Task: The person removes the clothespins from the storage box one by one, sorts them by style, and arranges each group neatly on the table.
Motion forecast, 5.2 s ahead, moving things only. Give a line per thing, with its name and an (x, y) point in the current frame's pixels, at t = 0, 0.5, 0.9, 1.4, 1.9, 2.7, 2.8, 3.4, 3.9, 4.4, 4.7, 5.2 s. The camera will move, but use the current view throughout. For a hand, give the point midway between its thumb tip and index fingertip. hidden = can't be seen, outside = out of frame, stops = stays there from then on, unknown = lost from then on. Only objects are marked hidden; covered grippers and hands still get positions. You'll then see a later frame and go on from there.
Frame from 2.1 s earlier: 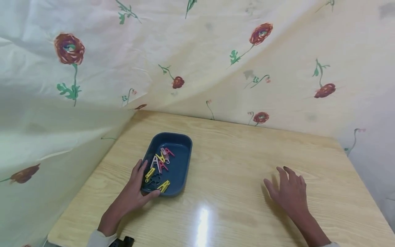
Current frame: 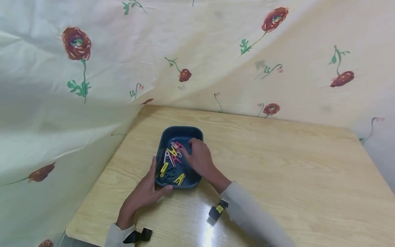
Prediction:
light pink clothespin: (177, 149) (177, 149) (177, 149) (176, 147) (176, 146) (179, 142) (182, 140) (214, 131) (232, 140) stops
right hand: (191, 146) (186, 153) (186, 155) (186, 155) (187, 150) (189, 139) (193, 137) (226, 132) (242, 143) (241, 152) stops

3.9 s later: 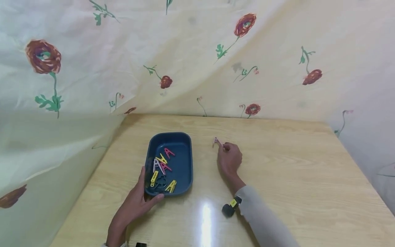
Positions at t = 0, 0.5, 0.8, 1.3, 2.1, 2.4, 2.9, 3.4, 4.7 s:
dark blue plastic storage box: (169, 164) (168, 163) (170, 162) (170, 161) (172, 161) (173, 161) (177, 161) stops
left hand: (158, 179) (158, 179) (159, 175) (158, 169) (159, 164) (161, 164) (166, 166) (165, 169) (167, 171)
right hand: (227, 144) (226, 154) (225, 157) (225, 155) (225, 154) (225, 153) (225, 149) (219, 143) (176, 167)

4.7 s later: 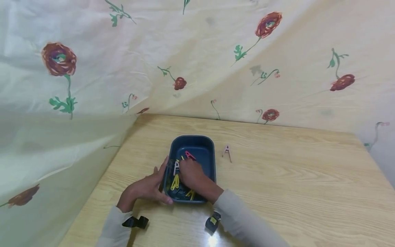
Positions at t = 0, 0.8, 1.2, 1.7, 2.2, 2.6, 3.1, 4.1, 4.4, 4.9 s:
pale pinkish-white clothespin: (177, 167) (179, 169) (185, 165) (191, 160) (197, 156) (206, 153) (231, 150) (252, 150) (249, 152) (248, 154)
right hand: (186, 172) (187, 174) (193, 170) (200, 168) (207, 162) (216, 160) (240, 155) (262, 154) (259, 158) (260, 157)

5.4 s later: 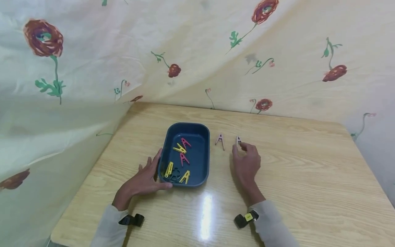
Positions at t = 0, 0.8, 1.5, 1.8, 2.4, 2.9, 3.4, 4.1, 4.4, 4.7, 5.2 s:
dark green rounded clothespin: (176, 172) (176, 172) (176, 172) (176, 172) hidden hidden (178, 171) (176, 171) (175, 169) (176, 159) (179, 152)
right hand: (244, 145) (203, 158) (187, 174) (184, 180) (180, 181) (175, 180) (183, 175) (186, 173) (186, 169) (188, 161) (191, 155)

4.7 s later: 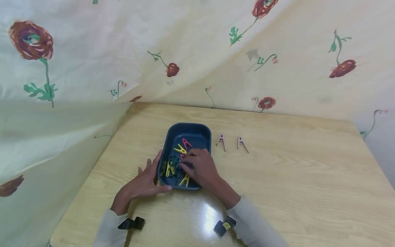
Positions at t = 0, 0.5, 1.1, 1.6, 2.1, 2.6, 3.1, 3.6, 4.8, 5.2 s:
dark blue plastic storage box: (186, 156) (184, 156) (181, 156) (178, 156) (177, 156) (176, 155) (174, 156) (172, 158) (168, 161) (168, 162)
dark green rounded clothespin: (175, 162) (177, 155) (188, 149) (204, 147) (215, 153) (218, 157) stops
right hand: (187, 164) (190, 158) (200, 155) (214, 156) (226, 161) (229, 164) (229, 164) (228, 164) (224, 162) (197, 164)

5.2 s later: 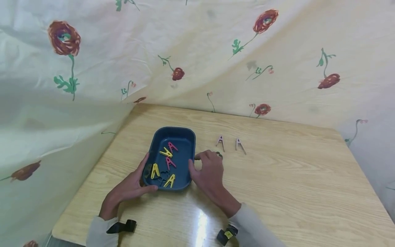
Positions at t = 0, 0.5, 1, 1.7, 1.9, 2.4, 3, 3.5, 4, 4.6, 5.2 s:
dark green rounded clothespin: (164, 176) (164, 176) (160, 181) (161, 177) (161, 176) (163, 173) (166, 167) (172, 154) (196, 144) (232, 157) (238, 162)
right hand: (199, 160) (172, 177) (166, 180) (172, 177) (172, 176) (176, 174) (176, 168) (185, 157) (208, 151) (243, 162) (249, 170)

